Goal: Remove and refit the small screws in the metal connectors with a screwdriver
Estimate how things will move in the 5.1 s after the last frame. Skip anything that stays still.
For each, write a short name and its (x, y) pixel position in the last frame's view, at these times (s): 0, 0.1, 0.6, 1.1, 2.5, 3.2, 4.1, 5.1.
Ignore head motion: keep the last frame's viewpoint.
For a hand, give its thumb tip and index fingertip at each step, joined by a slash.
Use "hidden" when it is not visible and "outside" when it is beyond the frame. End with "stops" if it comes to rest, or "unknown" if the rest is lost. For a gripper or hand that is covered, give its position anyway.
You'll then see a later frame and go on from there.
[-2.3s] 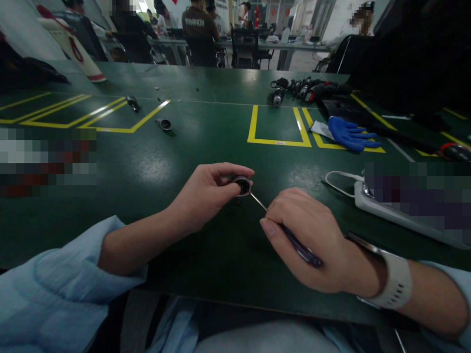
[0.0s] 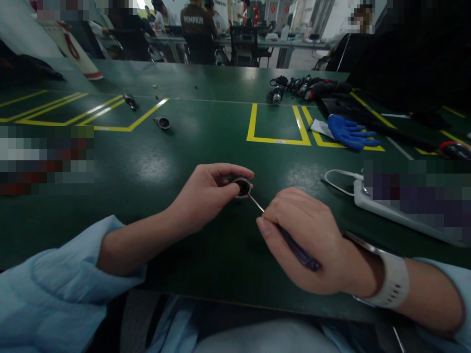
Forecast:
purple-handled screwdriver: (284, 233) (285, 233) (277, 197) (288, 185) (276, 209) (275, 186) (276, 186) (280, 181)
round metal connector: (241, 187) (241, 188) (221, 158) (223, 163) (232, 175) (229, 184) (233, 182) (236, 182)
left hand: (250, 187)/(257, 178) (248, 186)/(255, 177) (228, 162)/(230, 148) (230, 166)/(233, 152) (237, 172)/(244, 165) (238, 182)/(239, 172) (241, 181)/(245, 172) (244, 183)/(249, 171)
right hand: (263, 227)/(266, 242) (268, 229)/(271, 247) (256, 185)/(265, 207) (256, 191)/(272, 213) (255, 203)/(258, 221) (257, 173)/(262, 194) (259, 174)/(262, 194) (265, 168)/(270, 188)

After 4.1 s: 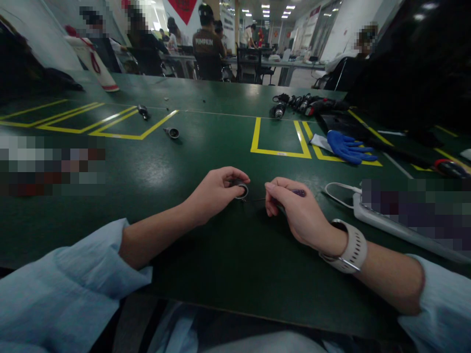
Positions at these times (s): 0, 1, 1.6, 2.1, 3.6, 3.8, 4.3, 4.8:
purple-handled screwdriver: (281, 196) (285, 192) (285, 194) (287, 193) (289, 205) (286, 208) (286, 210) (276, 218)
round metal connector: (240, 191) (243, 191) (248, 195) (247, 194) (248, 187) (247, 189) (243, 186) (147, 135)
left hand: (248, 190)/(251, 182) (251, 192)/(255, 182) (253, 194)/(259, 184) (253, 194)/(259, 183) (253, 189)/(253, 177) (251, 188)/(255, 179) (247, 182)/(251, 176) (164, 132)/(162, 128)
right hand: (265, 185)/(268, 204) (271, 180)/(276, 198) (269, 184)/(277, 201) (271, 181)/(278, 200) (273, 194)/(274, 214) (270, 198)/(271, 217) (272, 204)/(275, 223) (260, 216)/(265, 232)

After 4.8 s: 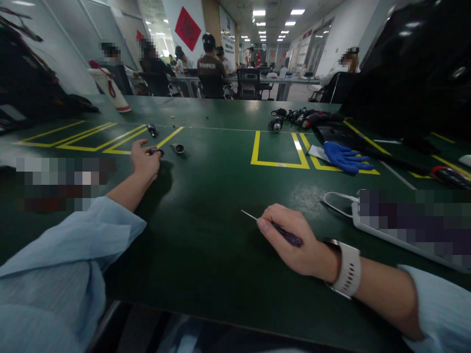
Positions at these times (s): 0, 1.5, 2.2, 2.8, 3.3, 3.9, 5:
purple-handled screwdriver: (274, 227) (248, 235) (275, 238) (329, 246) (322, 228) (315, 224) (314, 226)
round metal connector: (158, 153) hidden (179, 163) (266, 212) (263, 214) (262, 211) (262, 208)
left hand: (173, 149)/(171, 146) (189, 160)/(193, 159) (188, 169)/(183, 161) (285, 219)/(271, 219) (280, 218)/(270, 219) (278, 213)/(267, 215) (275, 209)/(265, 213)
right hand: (258, 225)/(264, 240) (236, 255)/(233, 233) (257, 241)/(254, 256) (311, 236)/(312, 258) (302, 219)/(302, 235) (300, 216)/(300, 229) (296, 217)/(293, 229)

